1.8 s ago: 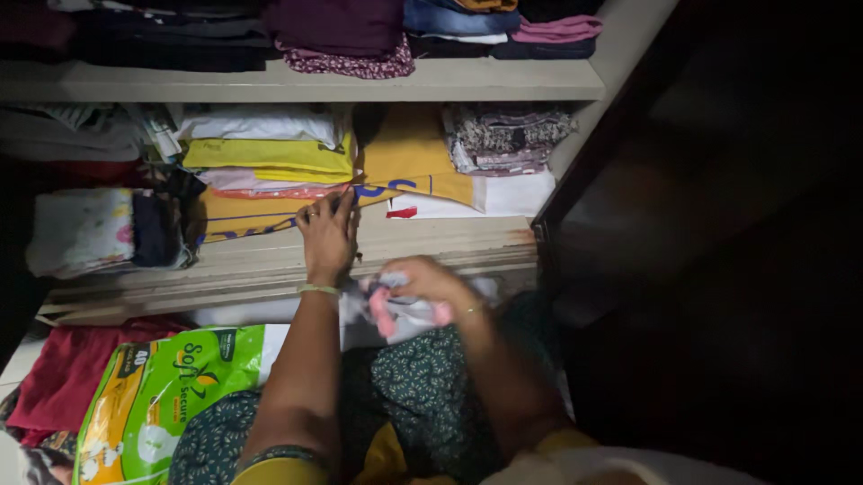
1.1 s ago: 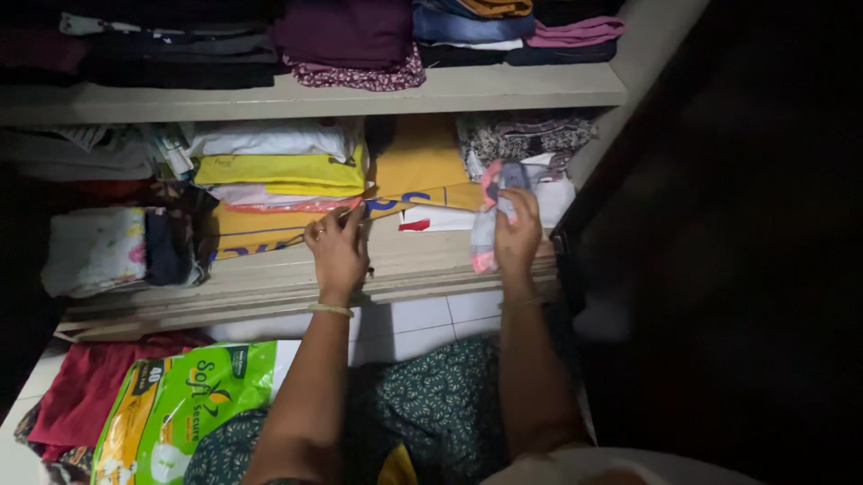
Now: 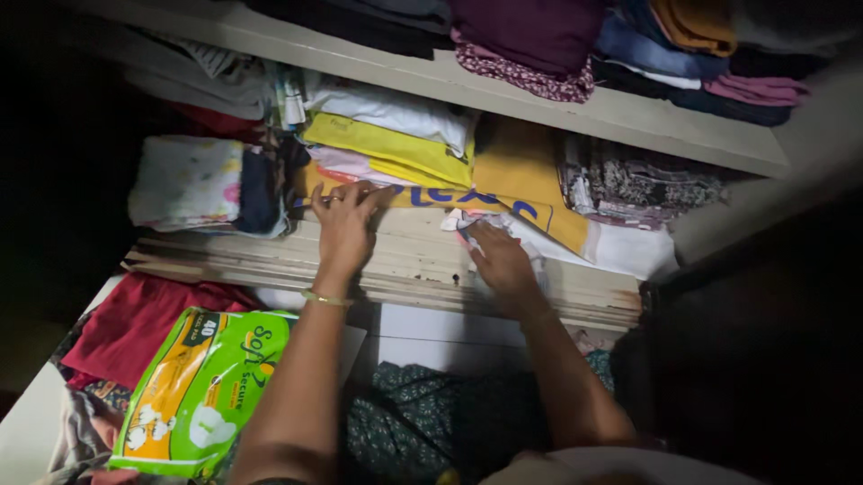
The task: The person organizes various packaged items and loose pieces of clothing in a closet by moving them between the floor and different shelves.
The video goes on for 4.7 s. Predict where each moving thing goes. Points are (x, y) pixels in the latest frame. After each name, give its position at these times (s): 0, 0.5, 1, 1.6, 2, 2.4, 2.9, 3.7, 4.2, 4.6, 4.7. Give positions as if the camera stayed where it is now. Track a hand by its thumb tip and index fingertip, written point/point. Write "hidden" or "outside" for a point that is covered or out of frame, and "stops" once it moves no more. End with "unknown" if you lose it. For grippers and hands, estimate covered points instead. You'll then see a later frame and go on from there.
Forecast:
grey, white and pink cloth: (488, 234) (416, 231) (386, 234) (448, 236) (505, 246) (541, 261) (596, 283) (575, 268) (604, 268) (593, 275) (594, 272)
yellow liner sheet with blue lettering: (488, 186) (494, 188) (496, 189) (496, 188) (493, 189) (495, 190) (496, 188) (485, 184) (506, 189) (497, 180) (499, 176)
left hand: (369, 216)/(389, 192) (360, 195)/(369, 193) (356, 202)/(366, 194) (363, 203)/(368, 199) (358, 211)/(369, 205) (364, 212)/(369, 210) (363, 214)/(372, 210) (392, 211)/(389, 205) (557, 271)/(554, 245) (546, 250)/(536, 224) (539, 246)/(538, 218)
right hand: (472, 250)/(471, 228) (401, 245)/(397, 224) (323, 247)/(329, 226) (435, 246)/(435, 235) (489, 256)/(491, 247) (533, 258)/(532, 248) (593, 264)/(592, 252) (607, 273)/(592, 266) (638, 265)/(616, 259) (632, 268)/(606, 254) (630, 269)/(605, 254)

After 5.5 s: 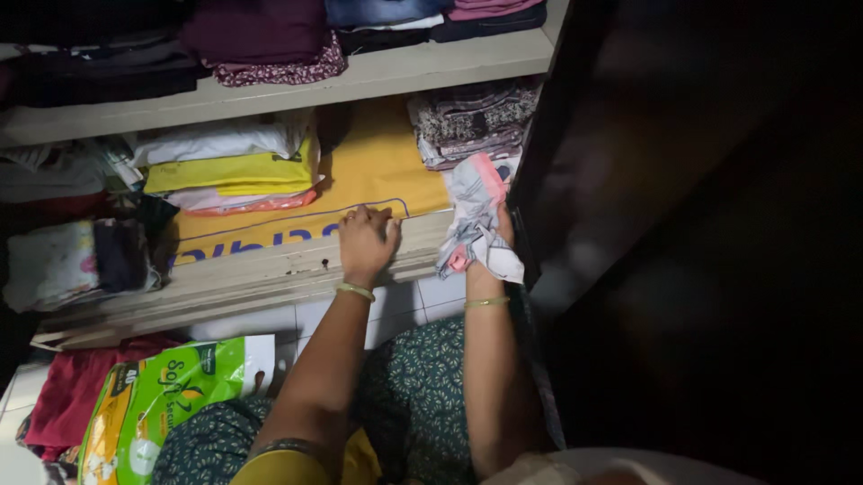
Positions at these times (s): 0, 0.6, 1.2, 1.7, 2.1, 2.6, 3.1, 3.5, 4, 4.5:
grey, white and pink cloth: (476, 216) (461, 223) (342, 307) (301, 328) (297, 331) (310, 327) (456, 245) (418, 236) (406, 275) (411, 267)
left hand: (395, 223)/(388, 212) (364, 270)/(367, 262) (278, 339)/(277, 315) (270, 326)/(275, 332) (238, 330)/(255, 342) (315, 336)/(310, 316) (291, 328)/(283, 313) (263, 309)/(227, 286) (266, 319)/(232, 283) (276, 315)/(231, 284)
right hand: (505, 203)/(487, 189) (482, 201)/(464, 191) (355, 263)/(326, 266) (348, 283)/(346, 285) (344, 321)/(351, 311) (313, 339)/(305, 318) (468, 209)/(480, 197) (395, 242)/(409, 226) (416, 260)/(415, 257) (396, 257)/(390, 247)

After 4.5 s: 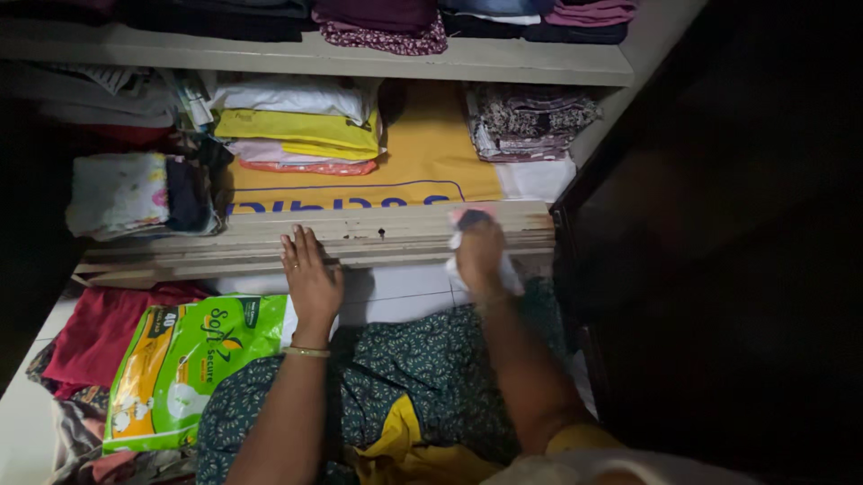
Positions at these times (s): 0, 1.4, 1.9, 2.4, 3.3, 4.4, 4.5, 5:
grey, white and pink cloth: (472, 242) (397, 238) (491, 235) (412, 238) (362, 263) (289, 252) (313, 251) (298, 246)
left hand: (339, 267)/(305, 229) (348, 276)/(312, 233) (346, 275)/(310, 233) (345, 278)/(309, 235) (358, 267)/(344, 244) (299, 267)/(273, 233) (321, 269)/(302, 230) (302, 266)/(274, 230)
right hand: (459, 231)/(455, 222) (400, 254)/(397, 246) (503, 224)/(497, 216) (411, 255)/(406, 243) (367, 278)/(363, 252) (378, 266)/(381, 221) stops

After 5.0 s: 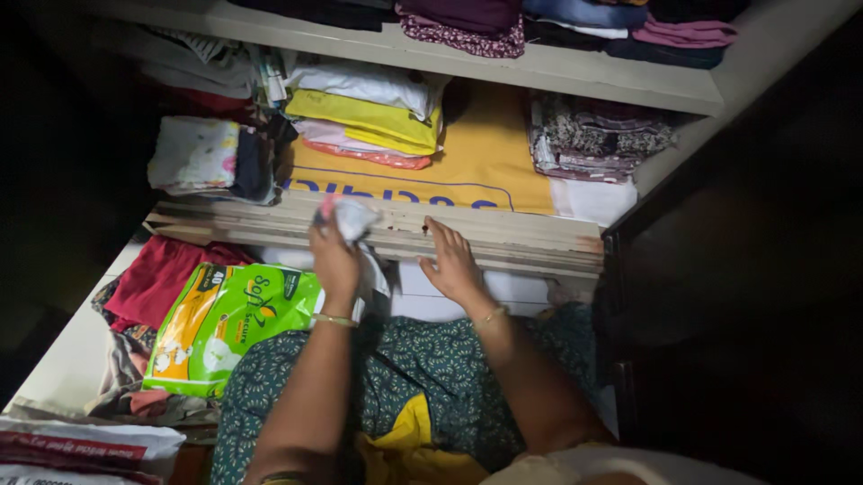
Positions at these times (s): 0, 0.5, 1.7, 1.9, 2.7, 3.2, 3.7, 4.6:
grey, white and pink cloth: (351, 226) (337, 229) (278, 243) (288, 245) (378, 271) (410, 269) (328, 228) hidden
left hand: (351, 246)/(332, 207) (342, 248)/(306, 227) (295, 243)/(267, 242) (305, 242)/(279, 242) (406, 293)/(400, 271) (379, 255)/(389, 247) (281, 219)/(290, 212) (190, 230)/(153, 221)
right hand: (421, 261)/(430, 216) (419, 260)/(430, 215) (422, 261)/(428, 217) (422, 260)/(429, 216) (422, 256)/(426, 219) (459, 233)/(462, 211) (448, 236)/(449, 214) (431, 235)/(431, 209)

